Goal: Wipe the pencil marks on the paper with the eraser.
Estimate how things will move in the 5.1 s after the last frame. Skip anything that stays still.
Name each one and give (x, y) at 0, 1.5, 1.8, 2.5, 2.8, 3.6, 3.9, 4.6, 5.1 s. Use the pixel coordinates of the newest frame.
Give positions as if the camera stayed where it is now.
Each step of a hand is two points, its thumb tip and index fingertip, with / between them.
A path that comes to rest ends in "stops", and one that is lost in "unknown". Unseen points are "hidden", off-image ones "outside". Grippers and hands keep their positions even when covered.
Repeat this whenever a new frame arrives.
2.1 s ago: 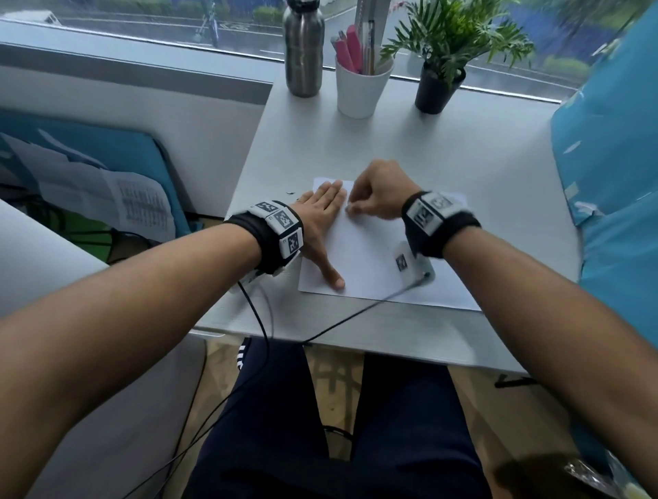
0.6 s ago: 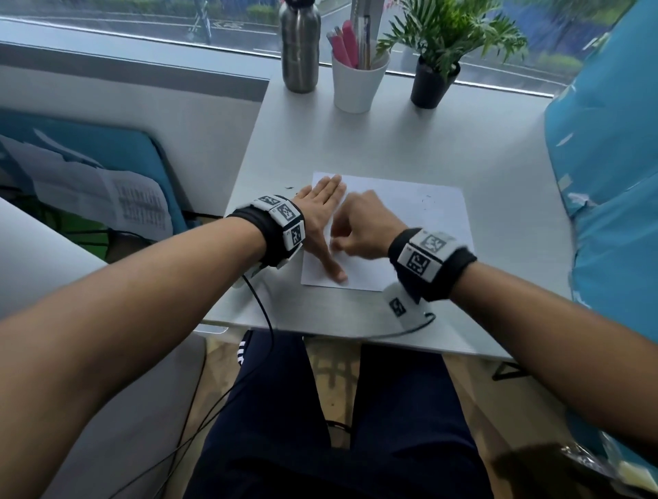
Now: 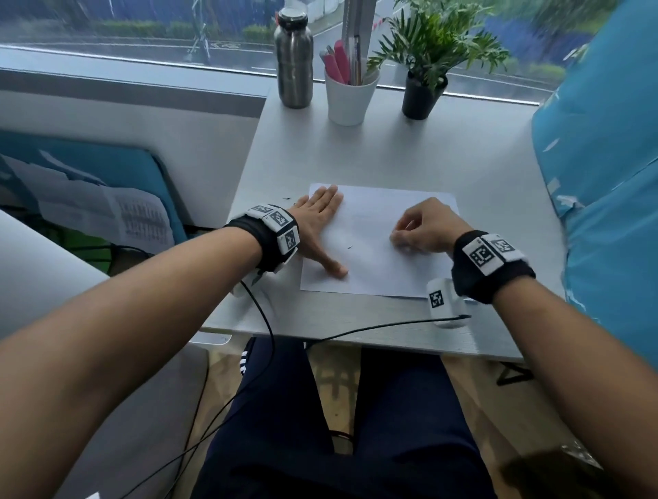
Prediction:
small white eraser: (394, 239) (343, 225) (331, 230) (343, 205) (345, 211) (389, 230) (403, 237) stops
left hand: (344, 275)/(339, 193) (335, 281)/(324, 195) (334, 282)/(324, 196) (336, 282)/(325, 196) (336, 282)/(325, 196) (336, 281)/(327, 197) (341, 251)/(309, 192) (382, 302)/(386, 242) (348, 256)/(325, 197)
right hand: (395, 239)/(396, 239) (345, 224)/(344, 220) (335, 224)/(331, 224) (344, 202)/(344, 200) (344, 207)/(344, 206) (390, 230)/(391, 227) (404, 238)/(406, 236) stops

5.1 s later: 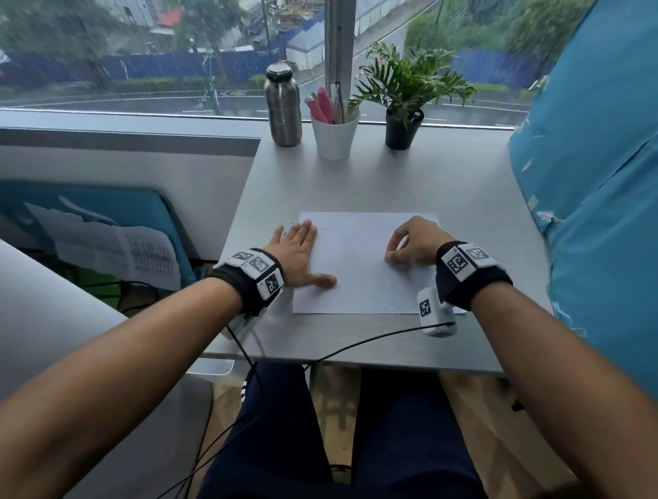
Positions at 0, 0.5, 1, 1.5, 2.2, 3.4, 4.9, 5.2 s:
white sheet of paper: (370, 260) (370, 260) (368, 260) (372, 261) (371, 254) (370, 243) (358, 242) (358, 242)
small white eraser: (389, 258) (364, 244) hidden hidden (397, 245) (383, 244) (352, 233) (352, 233)
left hand: (337, 279)/(315, 224) (329, 298)/(344, 230) (333, 300)/(344, 228) (339, 301)/(346, 226) (342, 295)/(340, 224) (331, 265)/(332, 259) (328, 282)/(341, 220) (327, 283)/(341, 221)
right hand: (391, 259)/(391, 256) (365, 243)/(367, 241) (357, 234)/(358, 235) (349, 256)/(353, 255) (399, 246)/(404, 247) (389, 243)/(385, 244) (354, 232)/(353, 230) (353, 233)/(352, 231)

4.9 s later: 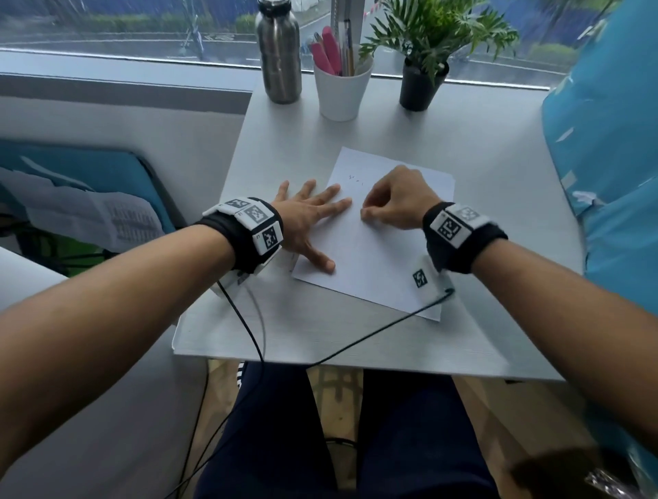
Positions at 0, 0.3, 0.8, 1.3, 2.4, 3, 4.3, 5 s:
small white eraser: (363, 214) (362, 214) hidden hidden hidden hidden (346, 197) (344, 207)
left hand: (334, 272)/(349, 198) (333, 272)/(349, 198) (331, 274)/(349, 198) (331, 272)/(349, 198) (324, 284)/(346, 200) stops
right hand: (365, 213)/(364, 210) (363, 214)/(363, 212) (349, 248)/(348, 247) (351, 231)/(352, 230) (342, 233)/(340, 232) (342, 232)/(343, 231) (348, 199)/(350, 197) (346, 210)/(349, 208)

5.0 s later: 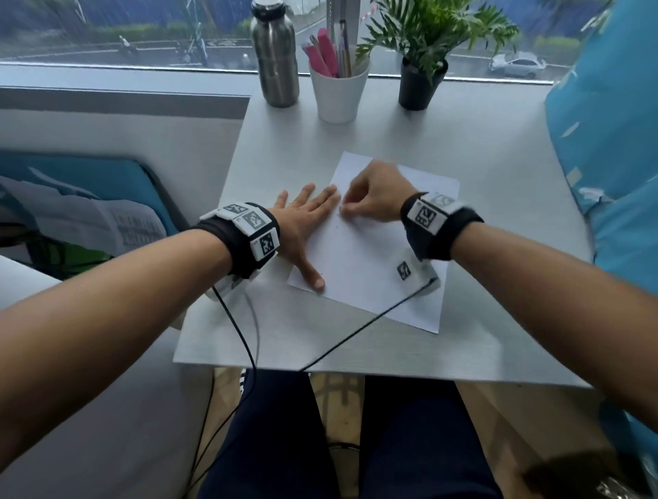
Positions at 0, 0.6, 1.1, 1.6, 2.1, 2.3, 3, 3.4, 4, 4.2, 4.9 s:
small white eraser: (341, 210) (408, 237) (407, 242) hidden hidden hidden (407, 240) (407, 239) (360, 224) (344, 219) (356, 224)
left hand: (321, 291)/(337, 194) (318, 281)/(324, 187) (359, 270)/(344, 215) (394, 229)/(405, 193) (386, 215)/(383, 172) (405, 215)/(404, 183) (371, 236)/(361, 192) (346, 283)/(348, 208) (342, 301)/(340, 200) (343, 300)/(339, 200) (344, 303)/(354, 209)
right hand: (344, 213)/(346, 211) (410, 240)/(414, 239) (412, 243)/(411, 241) (408, 241)/(410, 237) (409, 240)/(409, 237) (409, 241)/(410, 238) (412, 240)/(412, 239) (411, 239)/(411, 239) (330, 255)/(333, 252) (345, 217)/(349, 216) (351, 245)/(352, 243)

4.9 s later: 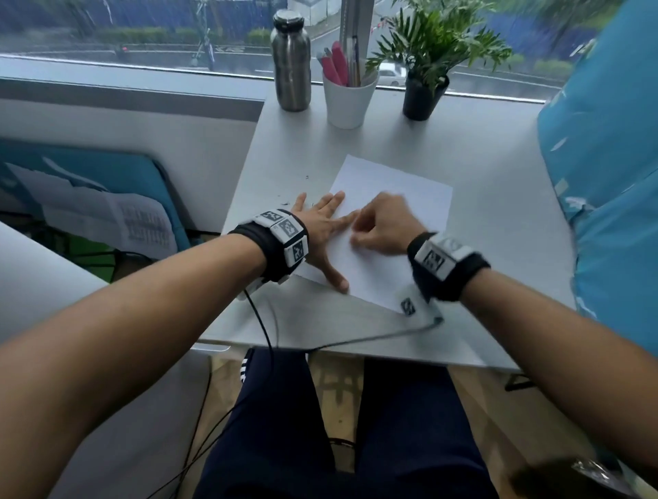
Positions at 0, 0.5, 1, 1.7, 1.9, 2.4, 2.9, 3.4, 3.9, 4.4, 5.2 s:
white sheet of paper: (376, 235) (376, 235) (376, 235) (376, 235) (376, 235) (376, 235) (376, 235) (376, 235) (376, 235) (379, 219) (369, 211)
small white eraser: (361, 220) (369, 223) (351, 261) (408, 236) (409, 236) hidden hidden hidden hidden (396, 254) hidden
left hand: (348, 290)/(359, 206) (348, 291)/(359, 206) (346, 290)/(359, 206) (350, 283)/(357, 207) (340, 249)/(325, 192) (354, 265)/(341, 216) (349, 283)/(340, 232) (334, 283)/(343, 197) (331, 286)/(342, 199) (354, 276)/(341, 198) (368, 284)/(395, 216)
right hand: (356, 238)/(357, 236) (369, 222)/(373, 220) (356, 259)/(359, 258) (410, 237)/(413, 235) (409, 237)/(412, 235) (414, 240)/(415, 236) (411, 241)/(414, 236) (375, 228)/(374, 225) (342, 229)/(344, 226) (399, 256)/(400, 253) (400, 237)/(402, 238)

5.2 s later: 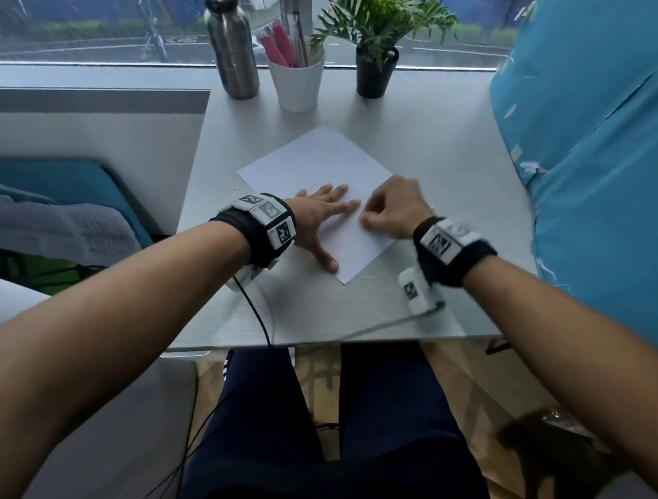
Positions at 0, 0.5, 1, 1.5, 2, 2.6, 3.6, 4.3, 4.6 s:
white sheet of paper: (329, 196) (333, 193) (348, 199) (342, 200) (340, 200) (342, 200) (339, 210) (338, 204) (323, 190)
left hand: (335, 271)/(357, 199) (332, 269)/(355, 199) (305, 224)/(335, 194) (307, 261)/(285, 209) (334, 280)/(321, 221) (361, 240)/(356, 194) (357, 216)/(348, 174) (324, 159)/(288, 134) (288, 145)/(267, 99)
right hand: (362, 219)/(364, 220) (392, 205)/(398, 202) (366, 212)/(371, 208) (363, 217)/(364, 210) (361, 220)/(364, 211) (363, 222)/(363, 214) (368, 225)/(367, 217) (370, 224)/(371, 218) (352, 215)/(356, 212)

